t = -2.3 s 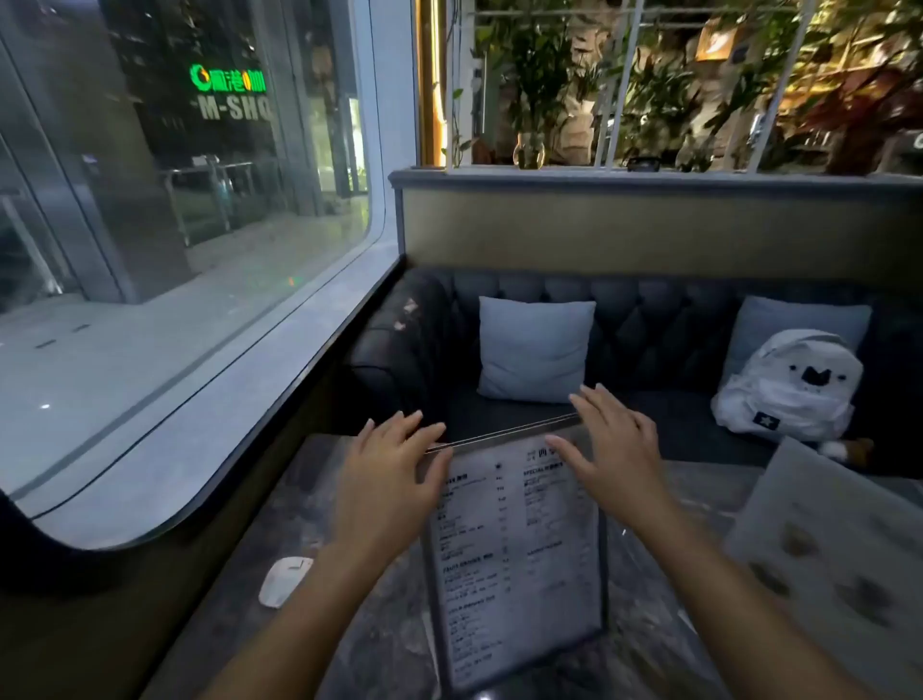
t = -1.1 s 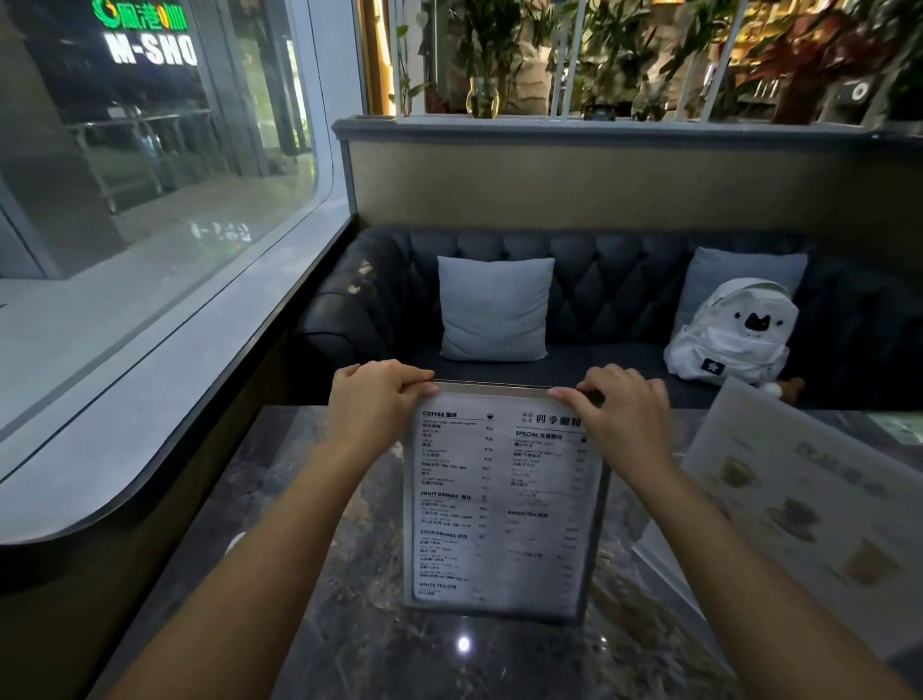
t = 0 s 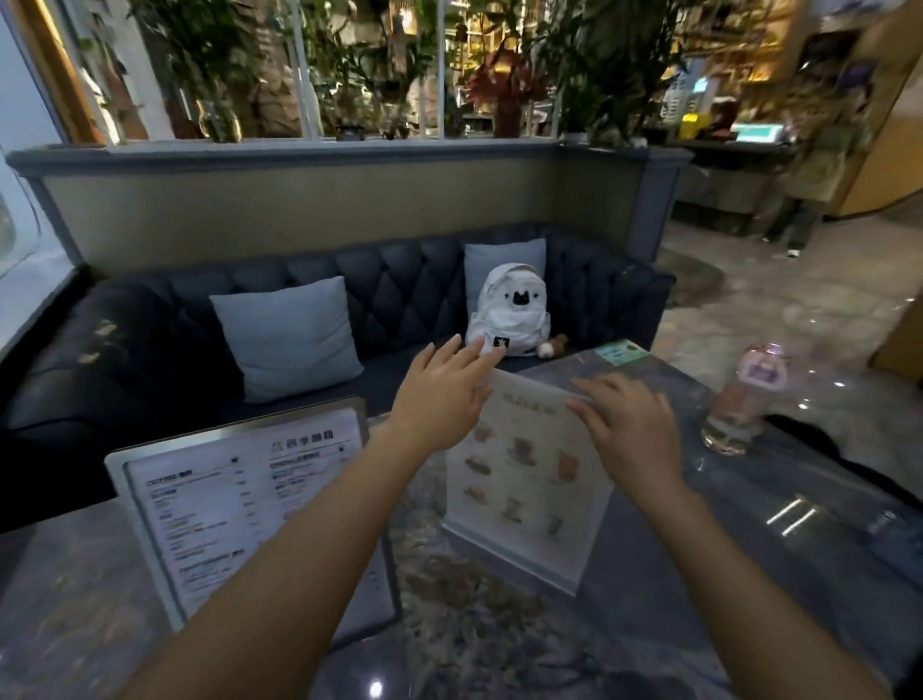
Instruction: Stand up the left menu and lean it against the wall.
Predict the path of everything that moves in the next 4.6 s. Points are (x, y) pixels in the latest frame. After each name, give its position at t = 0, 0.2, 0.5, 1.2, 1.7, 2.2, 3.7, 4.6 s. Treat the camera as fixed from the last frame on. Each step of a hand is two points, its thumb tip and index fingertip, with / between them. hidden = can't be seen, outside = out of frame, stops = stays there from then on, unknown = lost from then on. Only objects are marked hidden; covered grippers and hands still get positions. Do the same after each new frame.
gray-framed text menu: (260, 531) (260, 531) (260, 531) (260, 531) (260, 531) (260, 531) (237, 566) outside
left hand: (488, 379)/(500, 340) (487, 383)/(508, 356) (480, 378)/(509, 359) (481, 391)/(507, 374) (481, 393)/(506, 376) (473, 396)/(464, 353) (109, 530)/(114, 520) unknown
right hand: (574, 401)/(579, 384) (587, 400)/(580, 390) (594, 393)/(583, 389) (575, 377)/(569, 362) (574, 377)/(569, 364) (547, 364)/(543, 343) (329, 412)/(320, 408) outside

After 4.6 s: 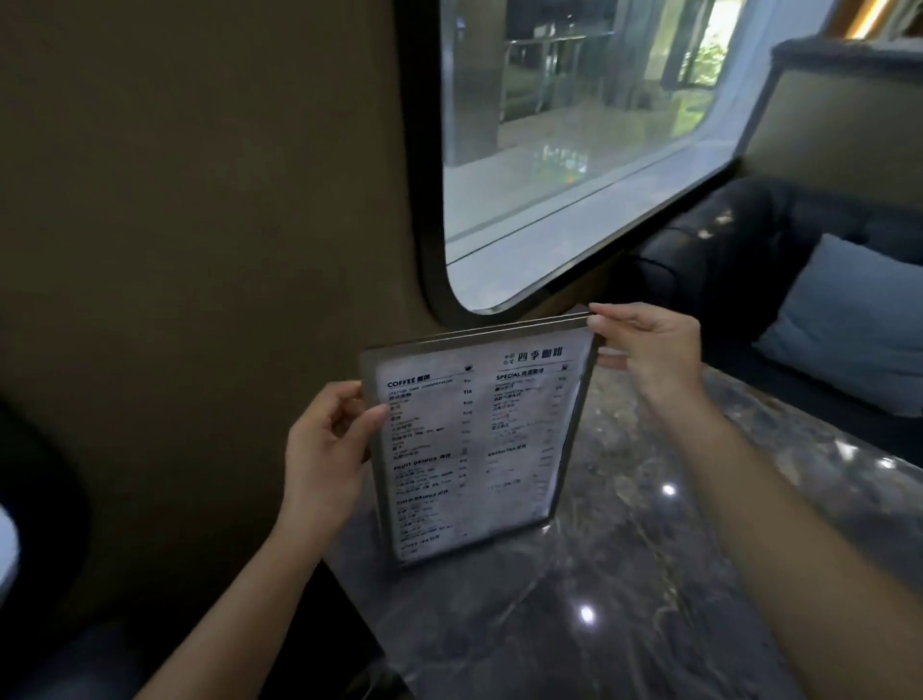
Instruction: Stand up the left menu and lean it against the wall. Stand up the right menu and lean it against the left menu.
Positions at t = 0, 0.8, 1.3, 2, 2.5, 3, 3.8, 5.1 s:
gray-framed text menu: (477, 447) (368, 459) (390, 461) (375, 437) (353, 420) (343, 412) (323, 417) (323, 417)
left hand: (384, 403)/(390, 392) (280, 459)/(275, 444) (363, 574)/(330, 532) (340, 546)/(324, 529) (327, 524)/(314, 515) (330, 524)/(310, 553) (673, 575)/(651, 543) outside
right hand: (584, 319)/(587, 306) (441, 306)/(438, 284) (481, 469)/(485, 450) (460, 441)/(475, 456) (440, 425)/(451, 441) (465, 443)/(470, 434) (786, 595)/(821, 555) outside

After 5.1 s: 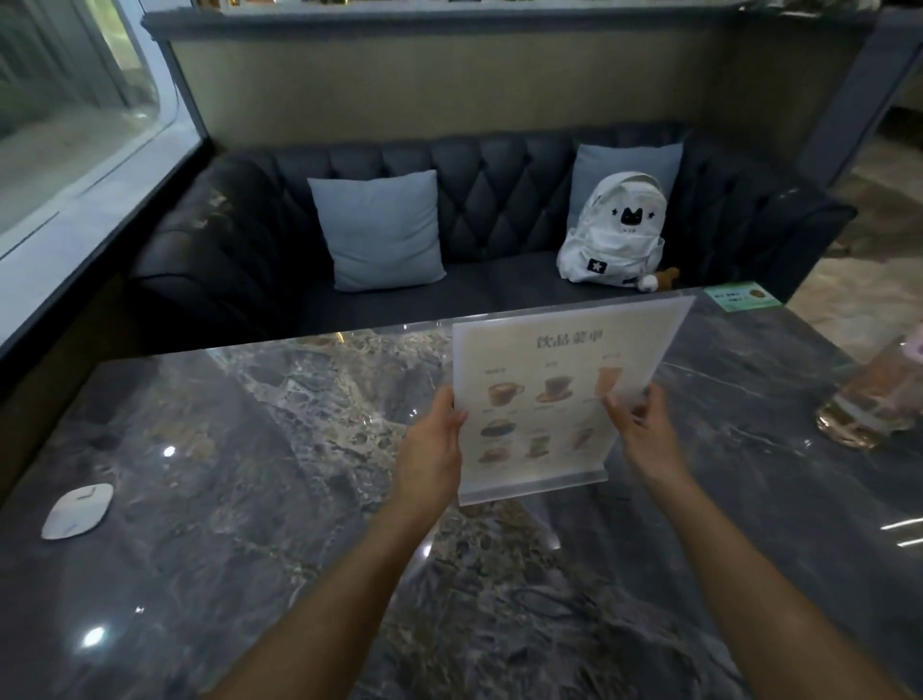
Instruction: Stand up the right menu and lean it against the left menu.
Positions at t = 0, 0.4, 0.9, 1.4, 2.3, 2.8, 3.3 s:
acrylic drink menu stand with pictures: (551, 404) (456, 411) (148, 437) outside outside outside outside
left hand: (459, 408)/(468, 401) (367, 423)/(379, 422) (64, 485)/(83, 476) outside outside outside outside
right hand: (605, 393)/(624, 378) (531, 375)/(536, 374) (278, 365)/(288, 373) (26, 396)/(47, 402) outside outside outside

